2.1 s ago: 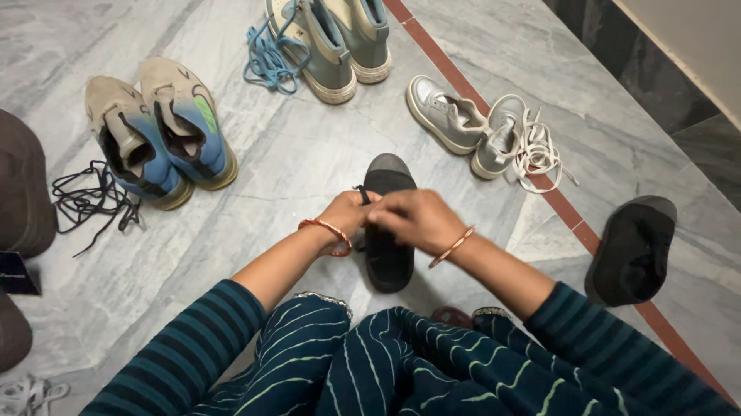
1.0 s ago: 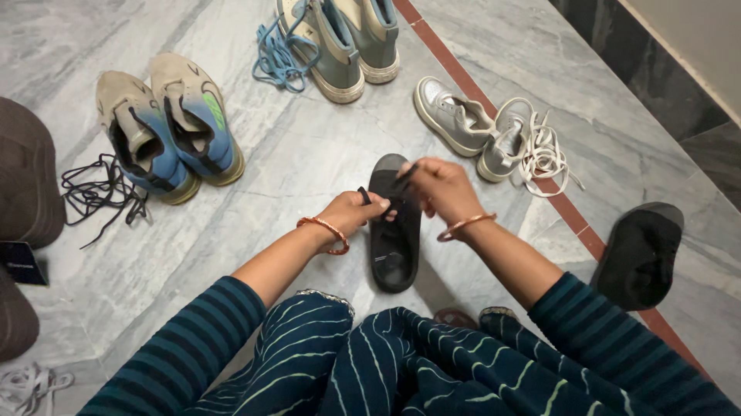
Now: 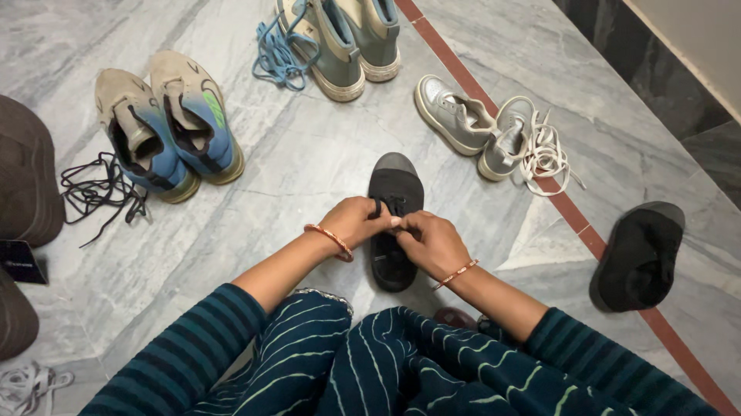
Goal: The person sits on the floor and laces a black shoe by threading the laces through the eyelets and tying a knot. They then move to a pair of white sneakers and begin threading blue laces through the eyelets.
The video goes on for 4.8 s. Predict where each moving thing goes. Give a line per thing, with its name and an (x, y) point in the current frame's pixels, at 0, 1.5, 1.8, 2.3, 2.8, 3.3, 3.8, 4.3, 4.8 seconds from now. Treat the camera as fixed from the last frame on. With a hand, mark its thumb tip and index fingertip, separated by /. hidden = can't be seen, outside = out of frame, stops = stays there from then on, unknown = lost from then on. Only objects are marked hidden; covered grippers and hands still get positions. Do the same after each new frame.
left hand: (396, 222)/(380, 229) (377, 227)/(370, 221) (358, 221)/(355, 216) (406, 210)/(411, 216) (399, 205)/(399, 220) (389, 210)/(394, 223) (397, 224)/(394, 232) (391, 236)/(392, 229) (384, 216)/(381, 212)
right hand: (401, 235)/(397, 227) (452, 204)/(445, 212) (452, 219)/(448, 229) (423, 219)/(425, 227) (416, 194)/(417, 181) (399, 224)/(394, 204) (404, 226)/(399, 216) (409, 238)/(411, 224) (423, 263)/(422, 251)

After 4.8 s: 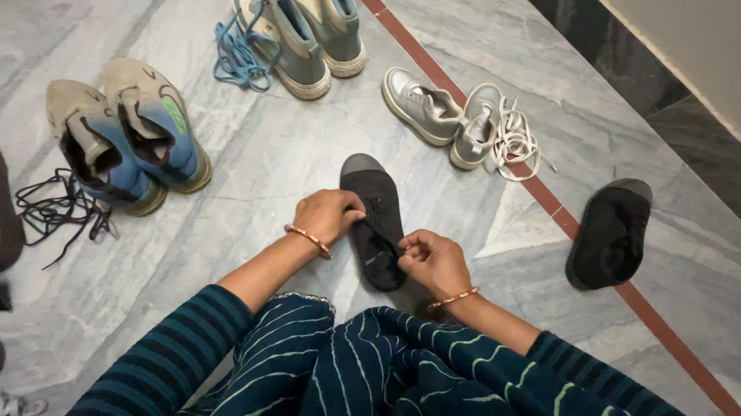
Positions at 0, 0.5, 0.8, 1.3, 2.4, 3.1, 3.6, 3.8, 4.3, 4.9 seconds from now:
black canvas shoe: (374, 222) (375, 222) (376, 223) (376, 224) outside (657, 247) (656, 240) (696, 238) (665, 229) (665, 229)
black canvas shoe: (609, 235) (609, 235) (609, 235) (609, 235) (609, 235) (607, 208) (603, 203) (624, 201) (617, 192) (617, 192)
left hand: (361, 214)/(359, 210) (341, 204)/(337, 205) (376, 229)/(381, 222) (368, 255)/(371, 250) (611, 250)/(625, 220) (571, 241)/(565, 219) (572, 230)/(559, 211) (605, 226)/(582, 199) (508, 143)/(545, 72) (306, 165)/(311, 134)
right hand: (403, 259)/(402, 247) (404, 257)/(405, 247) (401, 257)/(405, 234) (395, 252)/(406, 232) outside (668, 283)/(665, 285) (655, 272)/(657, 269) (683, 256)/(728, 241) (546, 146)/(552, 125) (412, 138)/(402, 127)

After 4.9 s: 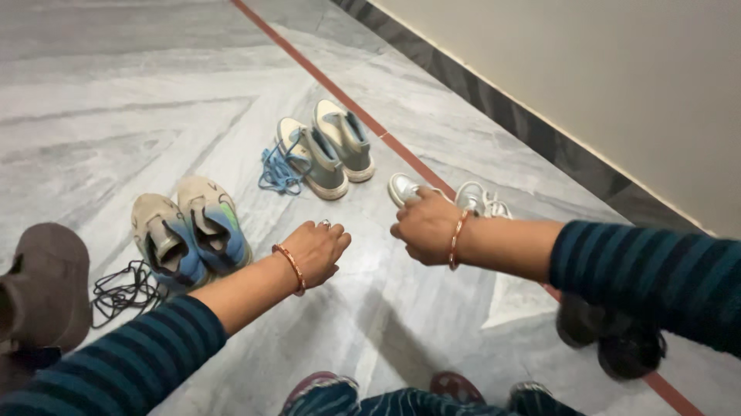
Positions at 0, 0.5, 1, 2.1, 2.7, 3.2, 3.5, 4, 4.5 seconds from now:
white and blue high-top sneaker: (344, 140) (344, 140) (358, 131) (405, 258) (414, 265) stops
white and blue high-top sneaker: (311, 158) (311, 158) (327, 157) (354, 296) (358, 279) stops
blue shoelace: (279, 171) (279, 171) (279, 171) (279, 171) (293, 160) (310, 181) (364, 178) (448, 235) (465, 208)
blue shoelace: (276, 173) (276, 173) (276, 173) (276, 173) (288, 159) (305, 182) (359, 180) (369, 224) (270, 239)
left hand: (334, 268)/(339, 244) (299, 255)/(307, 221) (298, 244)/(304, 220) (330, 264)/(337, 253) (269, 263)/(276, 248) (290, 258)/(290, 219) (370, 207)/(345, 153) (380, 206)/(363, 220) (272, 233)/(258, 224)
right hand: (414, 247)/(407, 239) (364, 197)/(351, 162) (353, 191)/(349, 160) (399, 355)/(398, 334) (309, 201)/(293, 174) (329, 184)/(328, 180) (379, 167)/(378, 164) (474, 212)/(486, 225) (524, 188)/(517, 197)

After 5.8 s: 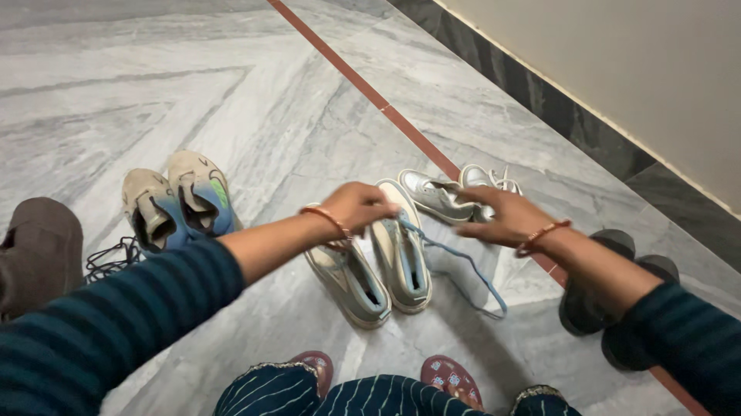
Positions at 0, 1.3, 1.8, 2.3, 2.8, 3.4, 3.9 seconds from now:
white and blue high-top sneaker: (402, 248) (405, 240) (395, 307) (396, 322) stops
blue shoelace: (454, 257) (480, 262) (467, 275) (471, 269) (468, 261) stops
left hand: (396, 210)/(387, 220) (417, 288)/(419, 254) (389, 382)/(388, 355) (390, 289)/(388, 281) (398, 322)/(384, 308) (398, 314)/(396, 298) (407, 306)/(400, 295)
right hand: (464, 232)/(464, 194) (449, 218)/(462, 231) (435, 235)/(435, 250) (435, 268)/(427, 269) (420, 300)/(421, 298) (426, 295)/(426, 291) (424, 294)/(423, 292)

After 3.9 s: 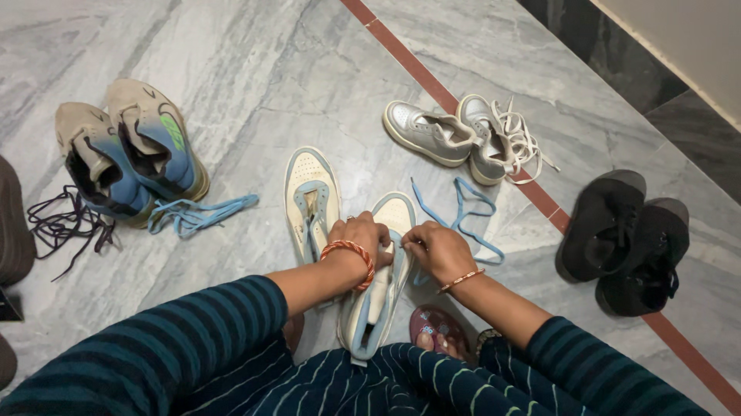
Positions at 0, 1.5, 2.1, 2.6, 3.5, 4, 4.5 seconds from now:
left hand: (390, 260)/(383, 248) (389, 258)/(386, 249) (389, 259)/(383, 240) (378, 264)/(360, 229) (377, 258)/(357, 222) (376, 257)/(358, 222) (366, 252)/(355, 220)
right hand: (409, 247)/(408, 244) (406, 247)/(402, 245) (403, 237)/(400, 228) (390, 225)/(384, 217) (380, 233)/(368, 232) (378, 232)/(368, 226) (375, 236)/(369, 234)

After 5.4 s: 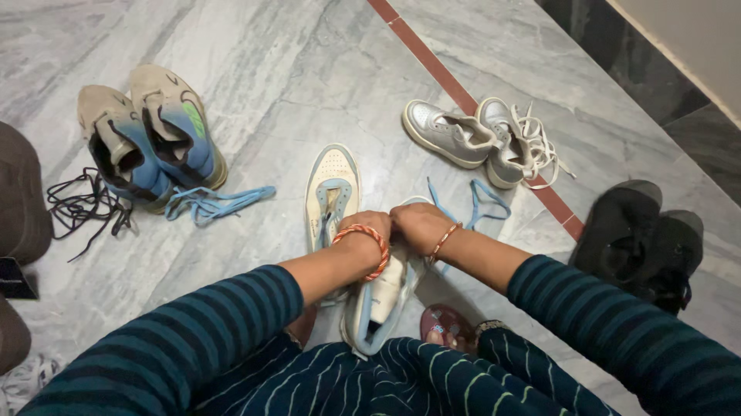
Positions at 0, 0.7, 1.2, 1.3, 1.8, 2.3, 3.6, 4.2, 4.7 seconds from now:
left hand: (366, 266)/(370, 244) (375, 241)/(373, 240) (381, 238)/(379, 238) (382, 237)/(377, 238) (382, 240)/(386, 226) (389, 246)/(386, 249) (378, 264)/(379, 249) (374, 251)/(382, 244) (380, 251)/(384, 244)
right hand: (395, 230)/(396, 227) (389, 232)/(386, 227) (399, 242)/(391, 231) (396, 237)/(389, 228) (405, 241)/(410, 222) (409, 252)/(416, 250) (403, 251)/(405, 241) (399, 249)/(398, 245) (404, 256)/(398, 247)

